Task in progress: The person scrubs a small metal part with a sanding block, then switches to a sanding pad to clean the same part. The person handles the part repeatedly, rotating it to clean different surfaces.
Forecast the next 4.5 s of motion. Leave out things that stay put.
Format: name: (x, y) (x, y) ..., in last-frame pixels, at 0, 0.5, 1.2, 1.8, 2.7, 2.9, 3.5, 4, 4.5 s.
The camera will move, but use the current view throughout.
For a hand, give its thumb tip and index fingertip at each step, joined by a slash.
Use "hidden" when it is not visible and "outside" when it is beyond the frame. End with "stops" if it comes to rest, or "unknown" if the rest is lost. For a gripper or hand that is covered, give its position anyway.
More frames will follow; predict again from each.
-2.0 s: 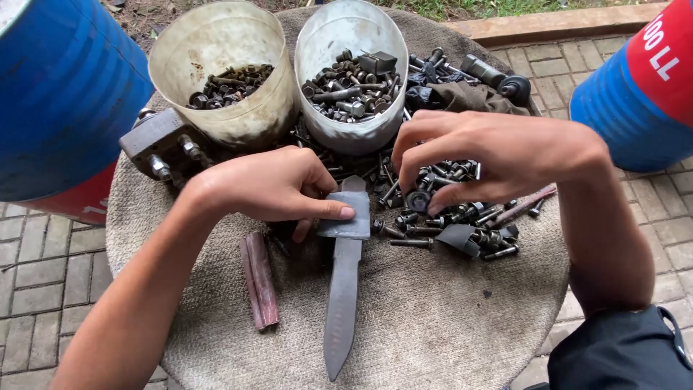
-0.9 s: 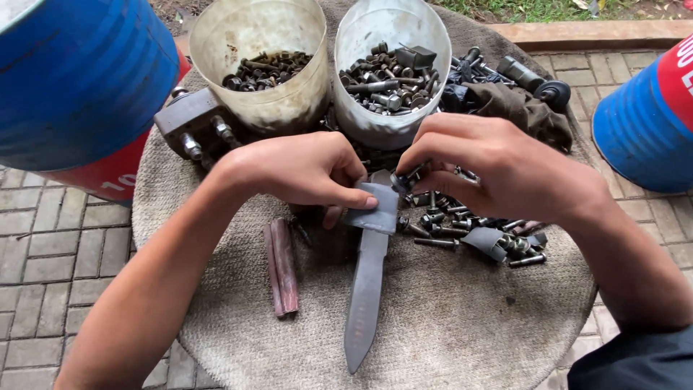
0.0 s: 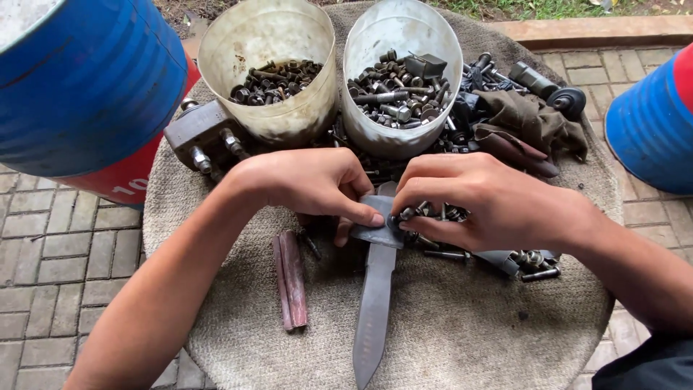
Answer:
metal bolt with round washer: (398, 219) (397, 219) (392, 231) (393, 231) (397, 225) (399, 219) (398, 230) (396, 212) (399, 195)
left hand: (382, 225)/(358, 235) (384, 225)/(360, 234) (380, 219)/(357, 231) (379, 220)/(355, 223) stops
right hand: (403, 229)/(393, 216) (400, 228)/(404, 218) (393, 229)/(383, 218) (393, 239)/(386, 228) (396, 235)/(386, 227) (398, 222)/(390, 222) (395, 241)/(381, 235) (399, 219)/(388, 216) (400, 205)/(390, 192)

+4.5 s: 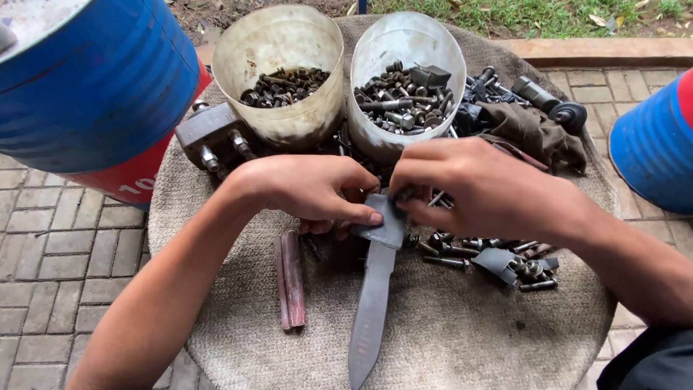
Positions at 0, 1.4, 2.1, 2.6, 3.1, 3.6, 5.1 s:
metal bolt with round washer: (402, 199) (399, 231) (405, 200) (401, 225) (403, 240) (402, 229) (402, 248)
right hand: (403, 209)/(393, 196) (400, 231)/(385, 227) (405, 209)/(397, 200) (404, 225)/(393, 223) (402, 247)/(376, 241) (406, 233)/(391, 233) (400, 254)/(369, 242)

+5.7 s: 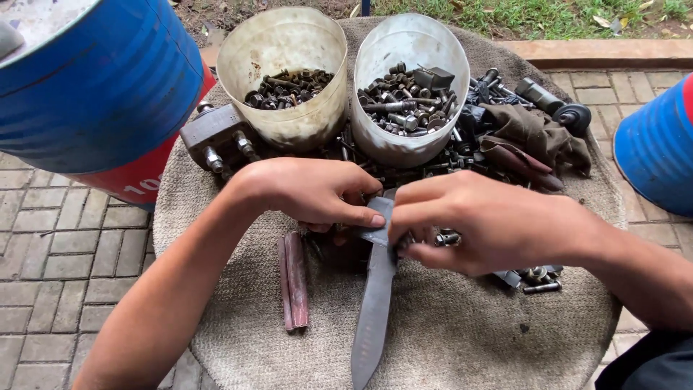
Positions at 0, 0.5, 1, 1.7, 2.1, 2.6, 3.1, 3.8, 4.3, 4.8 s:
metal bolt with round washer: (403, 243) (406, 197) (402, 217) (401, 222) (398, 216) (402, 232) (399, 227) (403, 213) (396, 236) (396, 235)
left hand: (384, 226)/(360, 223) (385, 225)/(359, 226) (382, 225)/(347, 228) (385, 225)/(338, 257) (382, 224)/(335, 256) (382, 223)/(335, 253) stops
right hand: (400, 254)/(372, 243) (407, 206)/(405, 195) (400, 224)/(391, 217) (401, 233)/(389, 217) (397, 236)/(386, 212) (398, 245)/(390, 235) (394, 231)/(393, 220) (397, 224)/(396, 212) (396, 243)/(382, 227) (396, 242)/(387, 226)

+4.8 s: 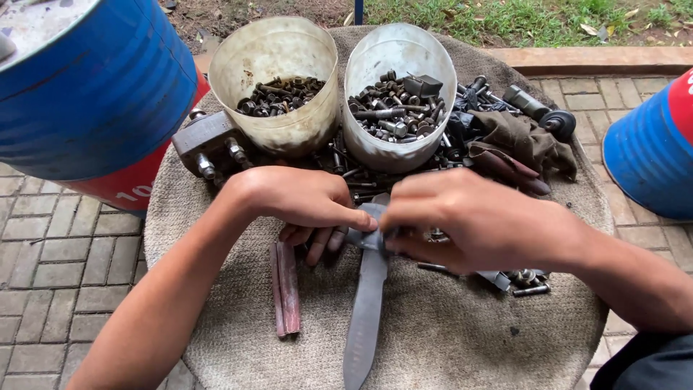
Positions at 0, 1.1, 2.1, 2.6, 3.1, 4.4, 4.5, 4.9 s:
metal bolt with round washer: (389, 241) (385, 237) (389, 221) (387, 241) (387, 249) (400, 200) (396, 200) (416, 186)
right hand: (388, 247)/(380, 231) (384, 238)/(382, 230) (385, 228)/(386, 214) (384, 247)/(382, 238) (387, 255)/(379, 243) (395, 210)/(398, 197) (397, 208)/(398, 194) (428, 172)/(409, 187)

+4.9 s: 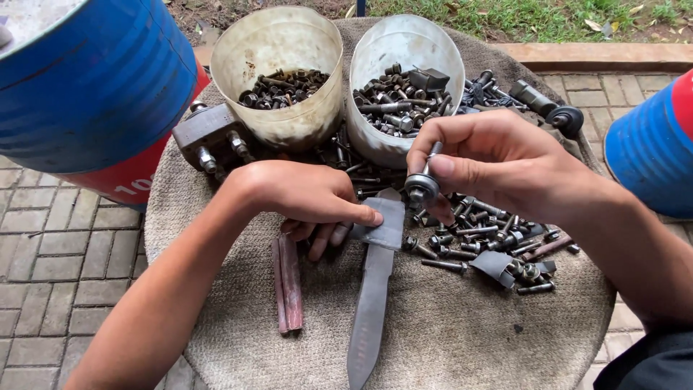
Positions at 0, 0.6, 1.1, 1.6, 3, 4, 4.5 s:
metal bolt with round washer: (423, 182) (398, 208) (395, 229) (389, 244) (404, 219) (415, 184) (411, 177)
right hand: (436, 167)/(415, 183) (398, 218)/(396, 203) (393, 240)/(383, 231) (390, 251)/(379, 242) (406, 229)/(389, 217) (431, 163)/(389, 183) (421, 153)/(388, 180)

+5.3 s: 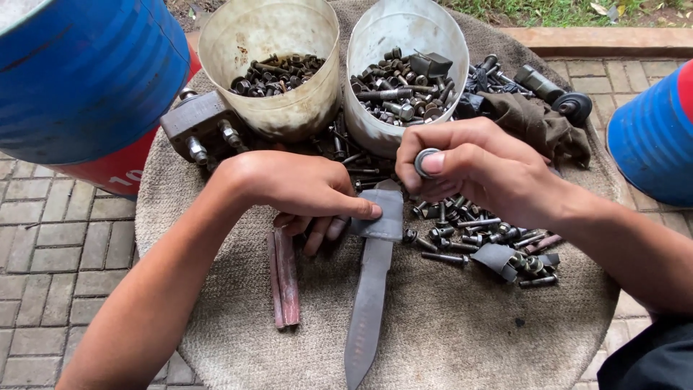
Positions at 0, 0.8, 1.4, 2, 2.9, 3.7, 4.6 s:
metal bolt with round washer: (428, 164) (427, 169) (420, 128) (378, 96) (403, 136) (408, 153) (415, 168)
folded gray sandpaper piece: (379, 214) (382, 214) (384, 217) (384, 213) (447, 136) (438, 148) (454, 139)
left hand: (380, 215)/(327, 241) (387, 211)/(323, 240) (428, 155)/(439, 88) (393, 121)/(378, 92) (409, 154)/(417, 129) (409, 171)/(412, 151) (416, 186)/(414, 156)
right hand: (426, 163)/(418, 189) (443, 156)/(393, 188) (437, 140)/(465, 110) (375, 228)/(385, 186) (451, 141)/(466, 138) (442, 171)/(427, 169) (449, 165)/(435, 161)

